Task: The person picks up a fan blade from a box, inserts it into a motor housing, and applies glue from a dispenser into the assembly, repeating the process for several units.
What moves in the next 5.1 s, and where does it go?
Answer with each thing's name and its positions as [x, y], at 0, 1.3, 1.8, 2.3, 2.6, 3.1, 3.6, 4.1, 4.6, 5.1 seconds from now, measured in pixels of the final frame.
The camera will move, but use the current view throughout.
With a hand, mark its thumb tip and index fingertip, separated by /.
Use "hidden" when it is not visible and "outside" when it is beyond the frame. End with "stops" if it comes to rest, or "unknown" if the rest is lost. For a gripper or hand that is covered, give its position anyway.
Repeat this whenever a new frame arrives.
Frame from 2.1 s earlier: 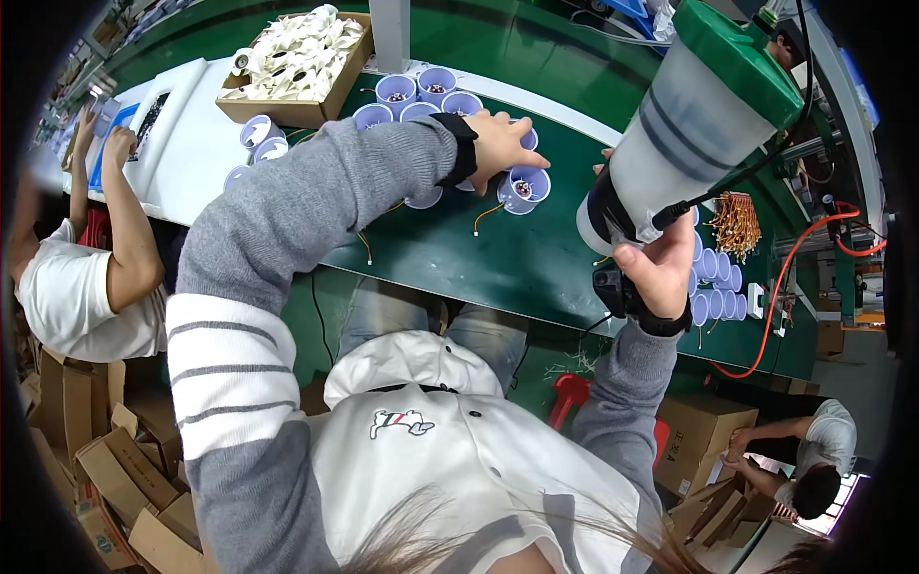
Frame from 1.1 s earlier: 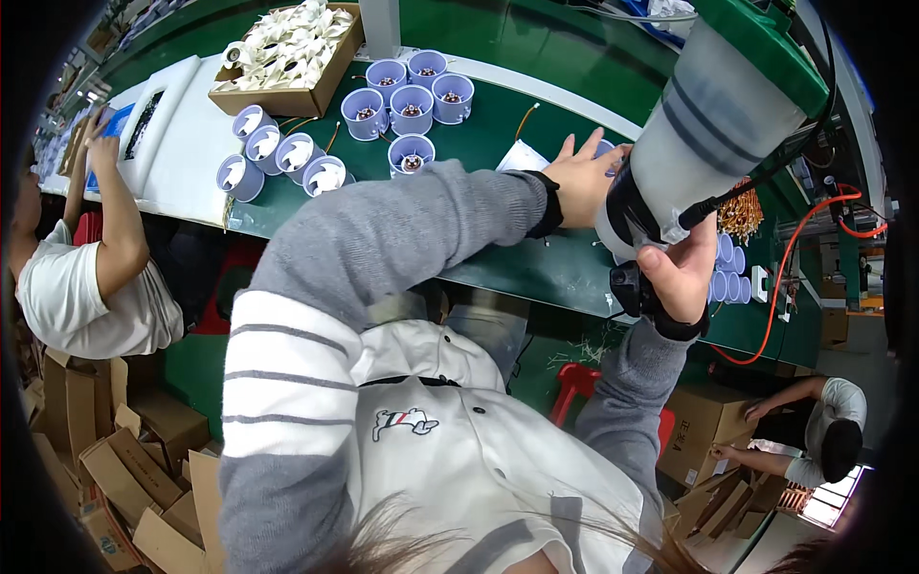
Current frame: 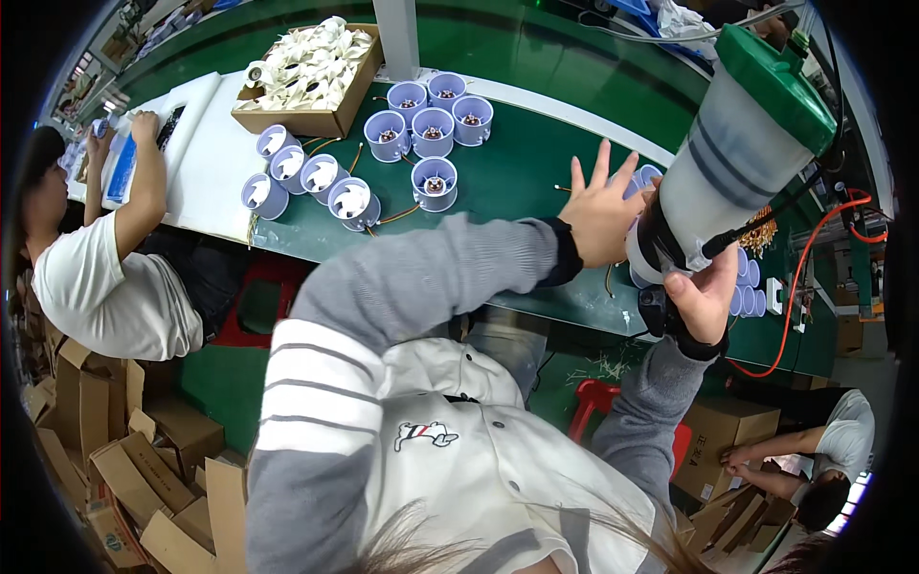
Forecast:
glue dispenser with green cap: [729, 155] [736, 165] [731, 146] [698, 136] [716, 144] [728, 157] [730, 160] [670, 138] [645, 142] [653, 151]
purple motor housing: [386, 135] [386, 135] [386, 135] [386, 135] [386, 135] [440, 126] [496, 148] [460, 212] [461, 217] [482, 215]
purple motor housing: [406, 100] [406, 100] [406, 100] [406, 100] [444, 95] [475, 93] [551, 135] [524, 204] [515, 169] [515, 169]
purple motor housing: [447, 90] [447, 90] [447, 90] [447, 90] [485, 92] [519, 96] [583, 118] stops
purple motor housing: [472, 119] [472, 119] [472, 119] [472, 119] [472, 119] [532, 128] [580, 173] [573, 215] [545, 245] [545, 245]
purple motor housing: [432, 132] [432, 132] [432, 132] [432, 132] hidden hidden hidden [548, 247] [503, 203] [503, 203]
left hand: [634, 241]/[646, 183] [517, 86]/[506, 69] unknown
right hand: [663, 283]/[696, 188] [669, 291]/[705, 193] [679, 270]/[706, 177] [653, 259]/[680, 159] [663, 256]/[690, 168] [672, 287]/[695, 190] [672, 287]/[701, 187] [591, 256]/[634, 153] [567, 252]/[586, 169] [573, 246]/[594, 162]

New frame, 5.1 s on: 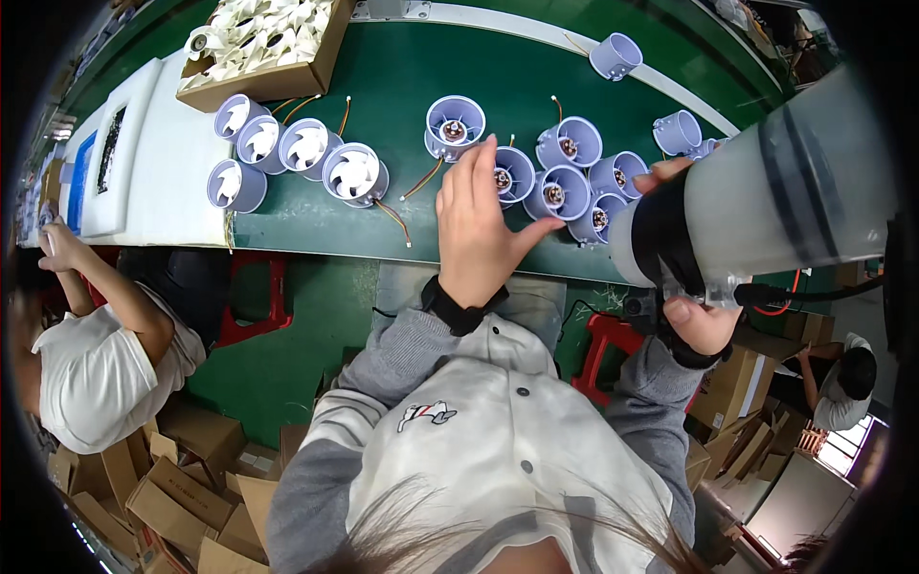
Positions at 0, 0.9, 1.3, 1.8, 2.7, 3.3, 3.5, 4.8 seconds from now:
glue dispenser with green cap: [761, 201] [656, 169] [597, 158] [602, 152] [711, 165] [686, 162] [655, 158] [620, 173]
purple motor housing: [507, 177] [493, 213] hidden hidden [468, 139] [457, 149] stops
purple motor housing: [559, 194] [559, 194] [559, 194] [559, 194] [559, 194] [521, 210] [512, 219] [520, 218]
left hand: [543, 214]/[497, 135] [508, 243]/[479, 176] unknown

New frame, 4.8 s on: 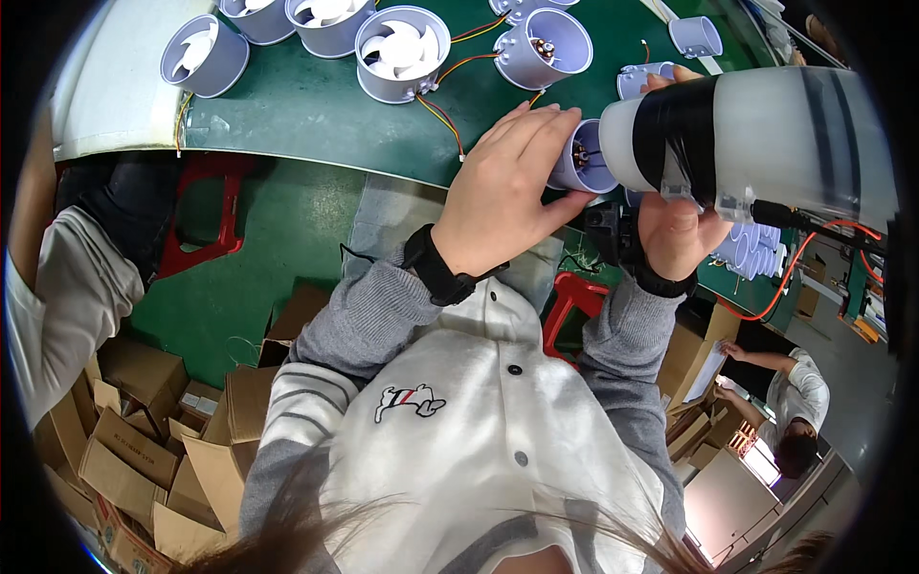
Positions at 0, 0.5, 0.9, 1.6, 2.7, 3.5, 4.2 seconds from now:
glue dispenser with green cap: [747, 141] [771, 157] [800, 180] [798, 171] [729, 112] [733, 110] [826, 152]
purple motor housing: hidden hidden [630, 176] [547, 129] [562, 146] [565, 147] [540, 97]
purple motor housing: [587, 156] [585, 145] [576, 52] stops
left hand: [584, 196]/[577, 111] [577, 178]/[567, 95] [609, 231]/[625, 155] [564, 177]/[560, 95] [563, 184]/[557, 103] [567, 186]/[557, 100] [553, 135]/[521, 40]
right hand: [677, 217]/[710, 95] [711, 232]/[739, 94] [769, 251]/[785, 120] [719, 311]/[748, 79] [637, 170]/[724, 79] [637, 169]/[726, 68] [802, 214]/[840, 108]

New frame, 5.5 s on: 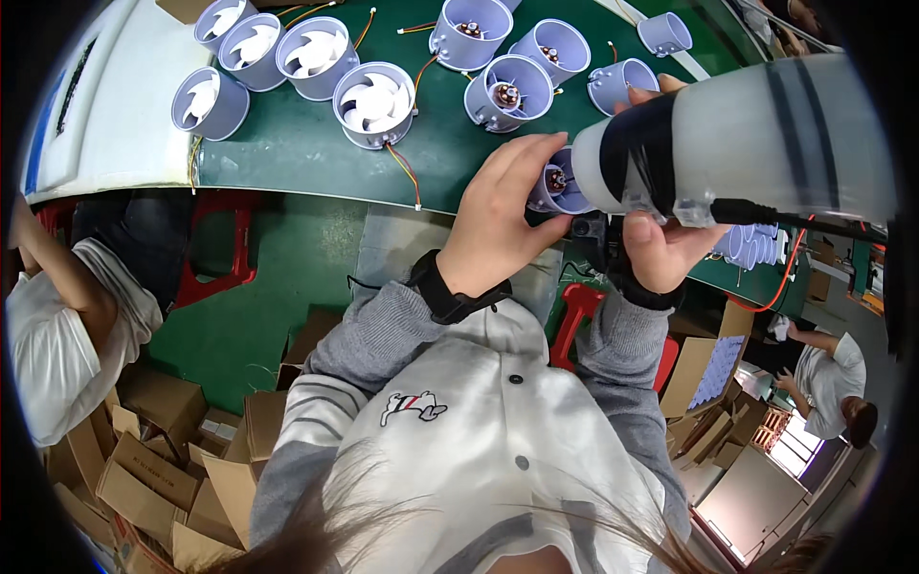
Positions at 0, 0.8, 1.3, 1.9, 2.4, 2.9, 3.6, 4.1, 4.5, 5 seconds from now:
glue dispenser with green cap: [735, 146] [685, 137] [723, 144] [767, 156] [775, 137] [732, 173] [670, 161] [668, 153] stops
purple motor housing: [560, 182] [541, 180] [526, 159] [508, 135] [493, 128] stops
purple motor housing: [622, 86] [622, 86] [622, 86] [622, 86] [585, 76] [558, 203] [545, 193] [550, 190] [551, 196] [553, 204]
left hand: [561, 219]/[560, 136] [545, 215]/[541, 135] unknown
right hand: [629, 212]/[701, 99] [590, 208]/[666, 88] unknown

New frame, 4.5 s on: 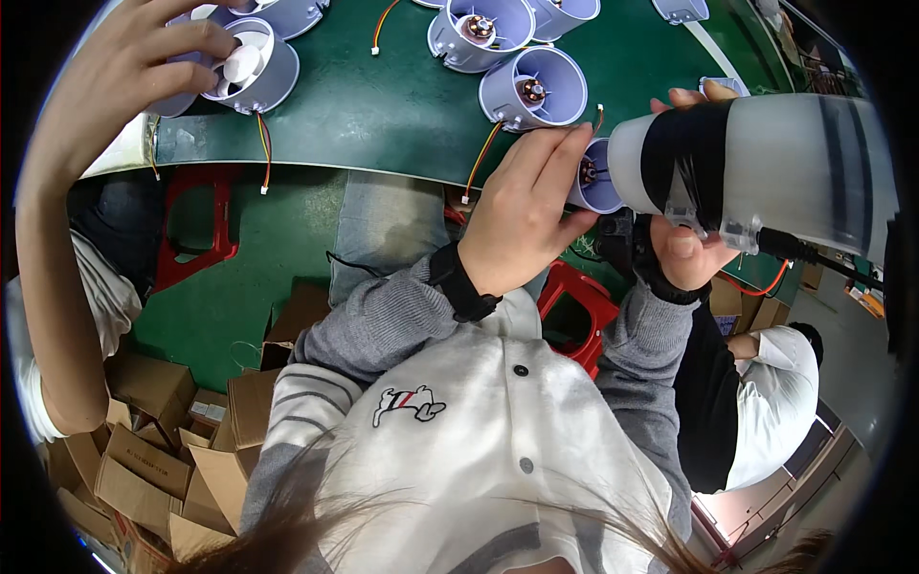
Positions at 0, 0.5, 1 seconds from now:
glue dispenser with green cap: [754, 165] [753, 165] [830, 174]
purple motor housing: [599, 190] [600, 201] [602, 212]
right hand: [678, 253]/[737, 91] [677, 261]/[736, 93] [795, 225]/[842, 121]

